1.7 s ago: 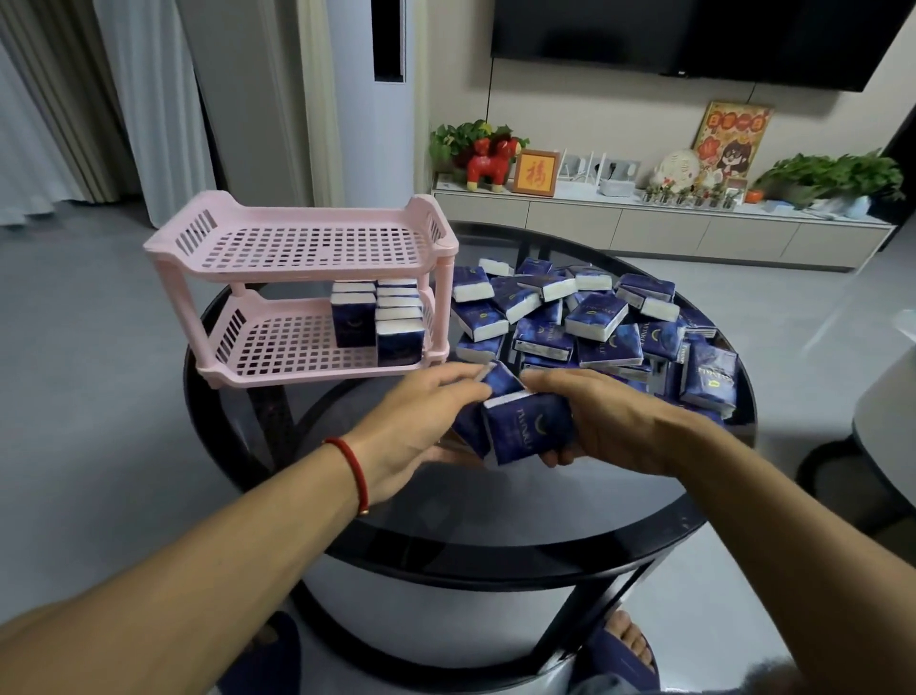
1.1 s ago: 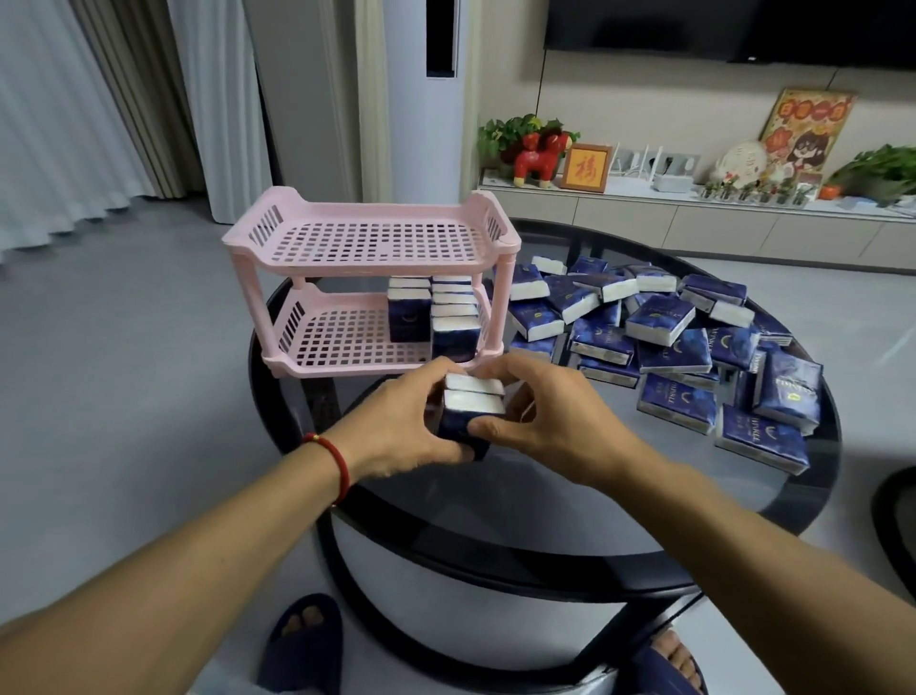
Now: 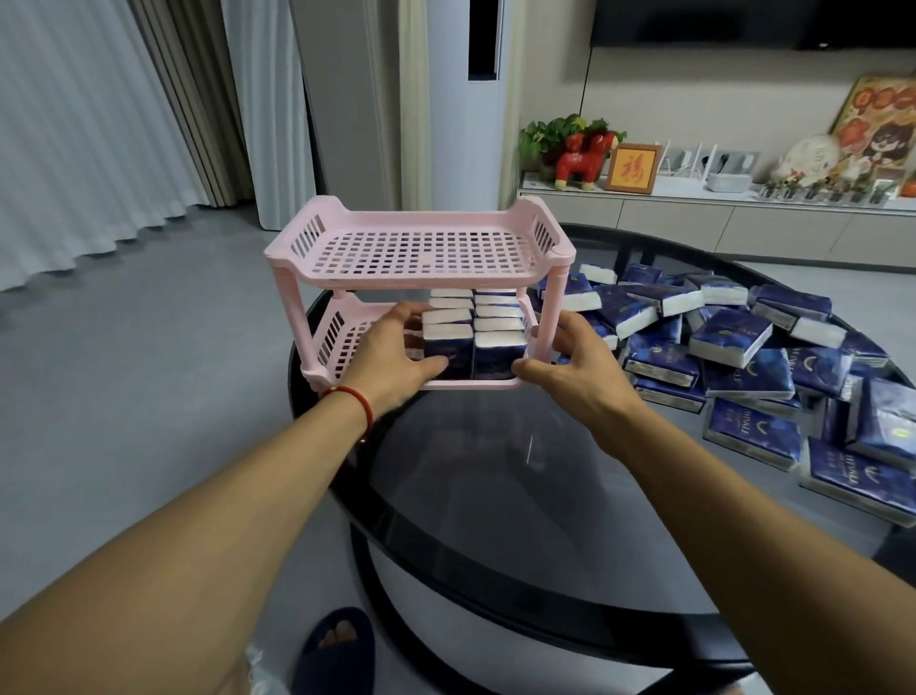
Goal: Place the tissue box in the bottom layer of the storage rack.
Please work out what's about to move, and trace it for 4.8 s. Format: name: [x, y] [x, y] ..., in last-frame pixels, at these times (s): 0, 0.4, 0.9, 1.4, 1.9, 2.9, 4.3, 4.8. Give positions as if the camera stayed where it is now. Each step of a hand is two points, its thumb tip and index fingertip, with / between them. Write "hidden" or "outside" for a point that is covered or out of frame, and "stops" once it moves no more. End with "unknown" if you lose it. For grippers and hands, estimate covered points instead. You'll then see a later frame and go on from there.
blue tissue pack: [730, 337] [730, 337] [730, 337] [730, 337] [717, 331] [614, 420] [487, 438] [467, 456]
blue tissue pack: [750, 375] [750, 375] [750, 375] [750, 375] [761, 376] [786, 378] [541, 430] [444, 345]
left hand: [445, 361]/[431, 313] [448, 358]/[448, 311] [450, 363]/[446, 310] [441, 373]/[420, 340] [573, 416]/[580, 370] [614, 430]/[624, 412] [534, 445]/[499, 408] [453, 385]/[433, 331]
right hand: [514, 365]/[541, 312] [503, 359]/[523, 319] [510, 364]/[531, 322] [620, 402]/[614, 364] [723, 375]/[723, 331] [757, 395]/[776, 349] [527, 416]/[538, 385] [458, 350]/[453, 310]

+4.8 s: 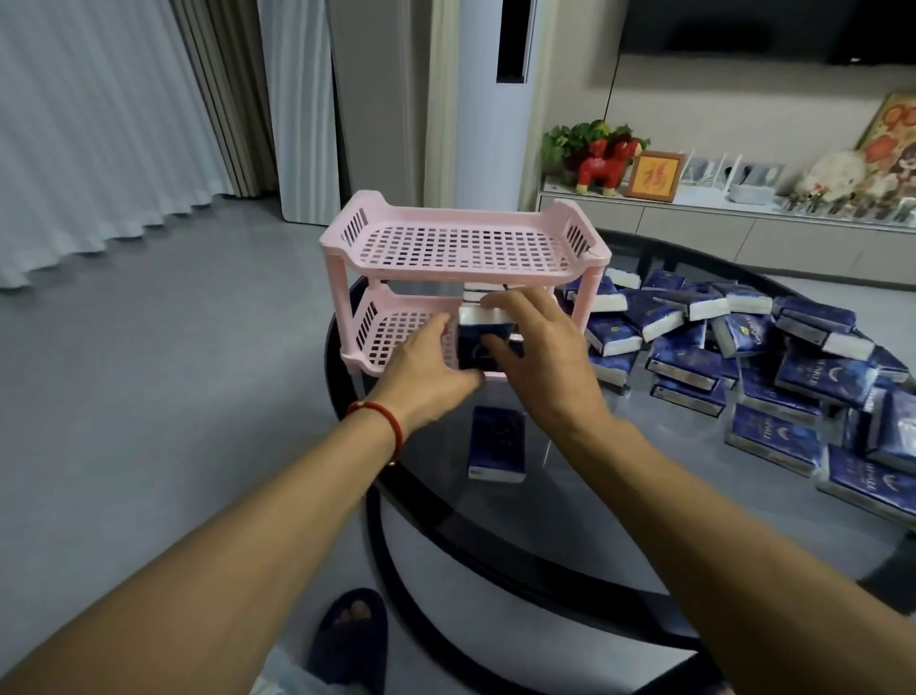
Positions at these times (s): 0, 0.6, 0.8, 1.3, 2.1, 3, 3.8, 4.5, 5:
blue tissue pack: [497, 443] [497, 443] [497, 443] [497, 443] [497, 443] [524, 436] [520, 403] [482, 384] [415, 307]
blue tissue pack: [687, 365] [687, 365] [687, 365] [687, 365] [687, 365] [660, 389] [584, 390] [490, 423] [437, 339]
left hand: [488, 375]/[468, 324] [473, 359]/[461, 293] [477, 361]/[462, 291] [498, 373]/[456, 282] [490, 381]/[457, 311] [536, 449]/[522, 377] [515, 400]/[520, 366] [474, 435]/[486, 380] [428, 346]/[410, 301]
right hand: [493, 343]/[490, 304] [575, 340]/[597, 313] [538, 346]/[557, 310] [535, 346]/[556, 303] [583, 389]/[595, 324] [665, 421]/[673, 366] [572, 435]/[603, 371] [496, 422]/[504, 375] [560, 316]/[588, 289]

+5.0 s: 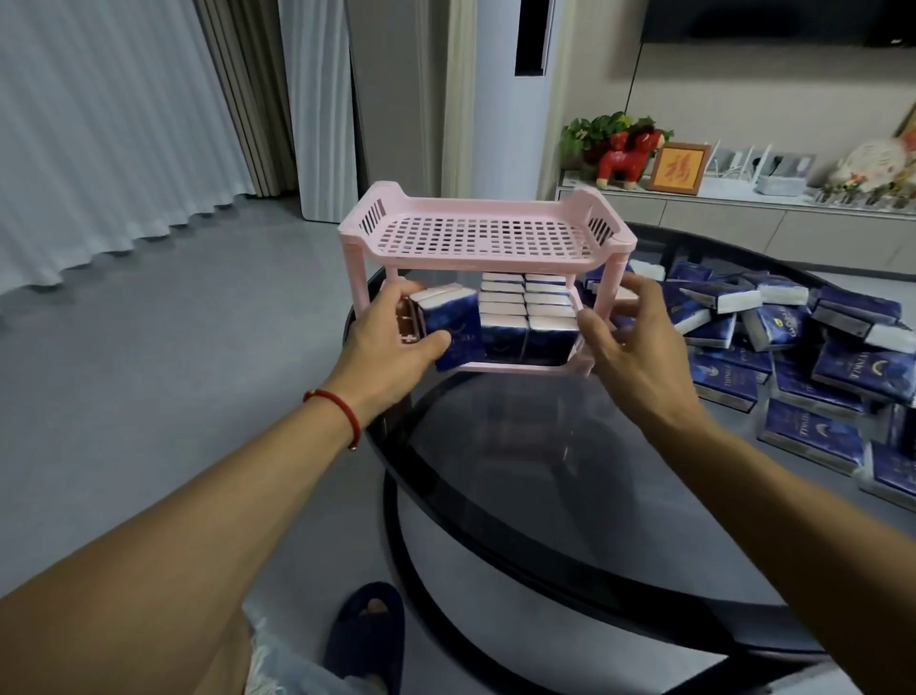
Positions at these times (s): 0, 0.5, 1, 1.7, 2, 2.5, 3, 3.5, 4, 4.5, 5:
blue tissue pack: [434, 297] [452, 284] [465, 279] stops
blue tissue pack: [455, 328] [465, 307] [471, 304] [474, 302] stops
blue tissue pack: [811, 434] [811, 434] [811, 434] [811, 434] [811, 434] [807, 440] [802, 446] [738, 487] [689, 433] [668, 382] [634, 397]
blue tissue pack: [893, 474] [893, 474] [893, 474] [893, 474] [893, 474] [893, 474] [907, 477] outside [804, 441] [659, 416] [631, 436]
left hand: [447, 337]/[428, 292] [449, 319]/[438, 273] [467, 323]/[459, 293] [467, 326]/[454, 301] [465, 329]/[441, 300] [507, 375]/[499, 319] [699, 442]/[705, 396] [724, 499]/[725, 485] [693, 437]/[679, 394] [661, 465]/[657, 384] [639, 471]/[622, 390]
right hand: [582, 306]/[612, 279] [612, 296]/[611, 272] [613, 298]/[612, 279] [615, 299]/[614, 282] [610, 301]/[623, 284] [757, 408]/[747, 371] [795, 466]/[807, 407] [868, 494]/[886, 446] [765, 479]/[805, 424] [675, 459]/[694, 361] [637, 442]/[639, 390]

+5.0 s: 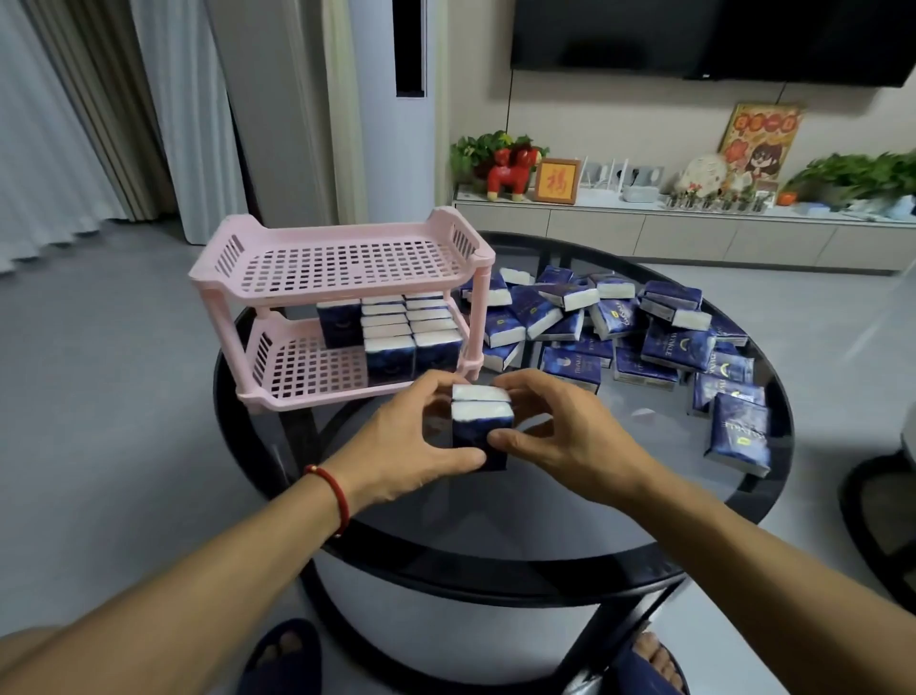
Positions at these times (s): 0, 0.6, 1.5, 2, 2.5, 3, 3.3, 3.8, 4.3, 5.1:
blue tissue pack: [479, 394] [346, 337] [336, 324] [337, 317] [339, 311] stops
blue tissue pack: [482, 428] [354, 367] [342, 357] [342, 341] [341, 335] stops
blue tissue pack: [571, 367] [571, 367] [571, 367] [571, 367] [571, 367] [571, 367] [571, 367] [571, 367] [564, 394] [534, 412]
left hand: [490, 459]/[477, 388] [355, 383]/[336, 330] [339, 367]/[324, 326] [339, 354]/[320, 304] [343, 345]/[327, 303] [363, 369]/[324, 329] [392, 380]/[381, 342] [379, 384]/[366, 346] [468, 432]/[474, 407] [546, 426]/[530, 399]
right hand: [490, 433]/[491, 386] [476, 339]/[505, 312] [469, 315]/[468, 321] [450, 330]/[472, 323] [386, 363]/[400, 318] [417, 350]/[417, 318] [447, 350]/[476, 312] [459, 350]/[472, 320] [571, 406]/[580, 377] [705, 435]/[748, 416]

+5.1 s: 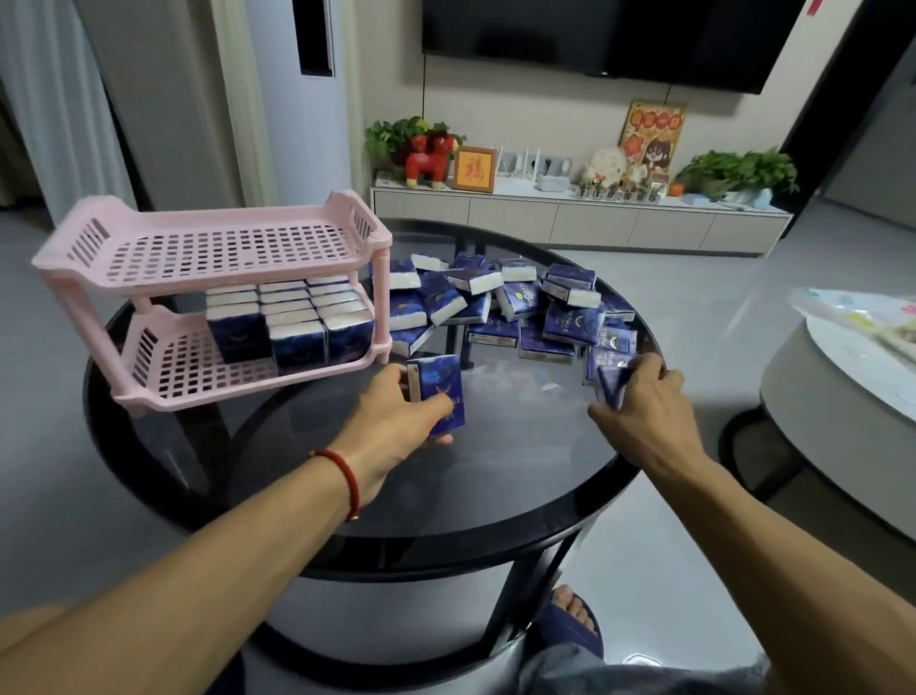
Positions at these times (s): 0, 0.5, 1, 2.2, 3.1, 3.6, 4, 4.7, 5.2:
blue tissue pack: [437, 393] [427, 393] [367, 364] [221, 330] [243, 318] [239, 313] stops
blue tissue pack: [614, 384] [491, 422] [379, 395] [230, 359] [247, 345] [245, 345] [245, 345] [235, 330] [235, 330]
blue tissue pack: [411, 340] [411, 340] [411, 340] [411, 340] [411, 340] [411, 340] [411, 340] [407, 345] [435, 388]
left hand: [451, 405]/[436, 381] [429, 407]/[422, 355] [382, 429]/[363, 366] [227, 381]/[209, 321] [254, 357]/[222, 289] [253, 365]/[213, 281] [247, 366]/[208, 287] [356, 405]/[360, 353] [414, 421]/[407, 402]
right hand: [594, 401]/[629, 381] [489, 374]/[488, 397] [368, 402]/[379, 340] [376, 319]/[390, 314] [368, 309]/[375, 312] [376, 329]/[394, 312] [420, 337]/[428, 315] [404, 376]/[406, 340] [436, 423]/[446, 399]

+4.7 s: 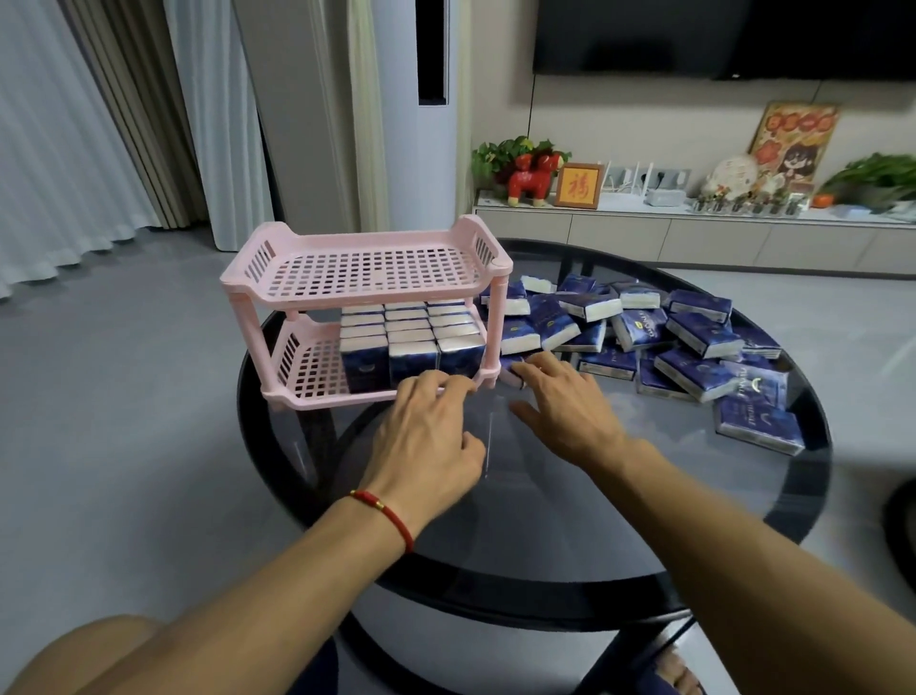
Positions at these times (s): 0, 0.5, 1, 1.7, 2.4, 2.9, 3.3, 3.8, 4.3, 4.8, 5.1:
blue tissue pack: [515, 371] [547, 420] [519, 431] [361, 362] [371, 368] stops
blue tissue pack: [759, 424] [759, 424] [759, 424] [759, 424] [759, 424] [759, 424] [745, 439] [727, 459] [583, 419] [544, 427] [534, 418]
blue tissue pack: [756, 383] [756, 383] [756, 383] [756, 383] [756, 383] [756, 383] [756, 383] [756, 383] [756, 383] [783, 411] [610, 421]
left hand: [467, 431]/[473, 378] [524, 453]/[514, 431] [519, 434]/[504, 417] [340, 366]/[357, 330] [356, 375]/[369, 335] [392, 410]/[413, 352] [555, 436]/[581, 392] [664, 452]/[665, 421] [582, 427]/[591, 405] [549, 432]/[541, 387] [537, 421]/[540, 374]
right hand: [511, 402]/[513, 365] [545, 457]/[557, 433] [488, 466]/[503, 397] [458, 401]/[435, 348] [425, 412]/[413, 336] [483, 428]/[465, 357] [716, 406]/[722, 376] [742, 483]/[746, 451] [752, 412]/[769, 362] [764, 425]/[802, 408] [620, 458]/[598, 388]

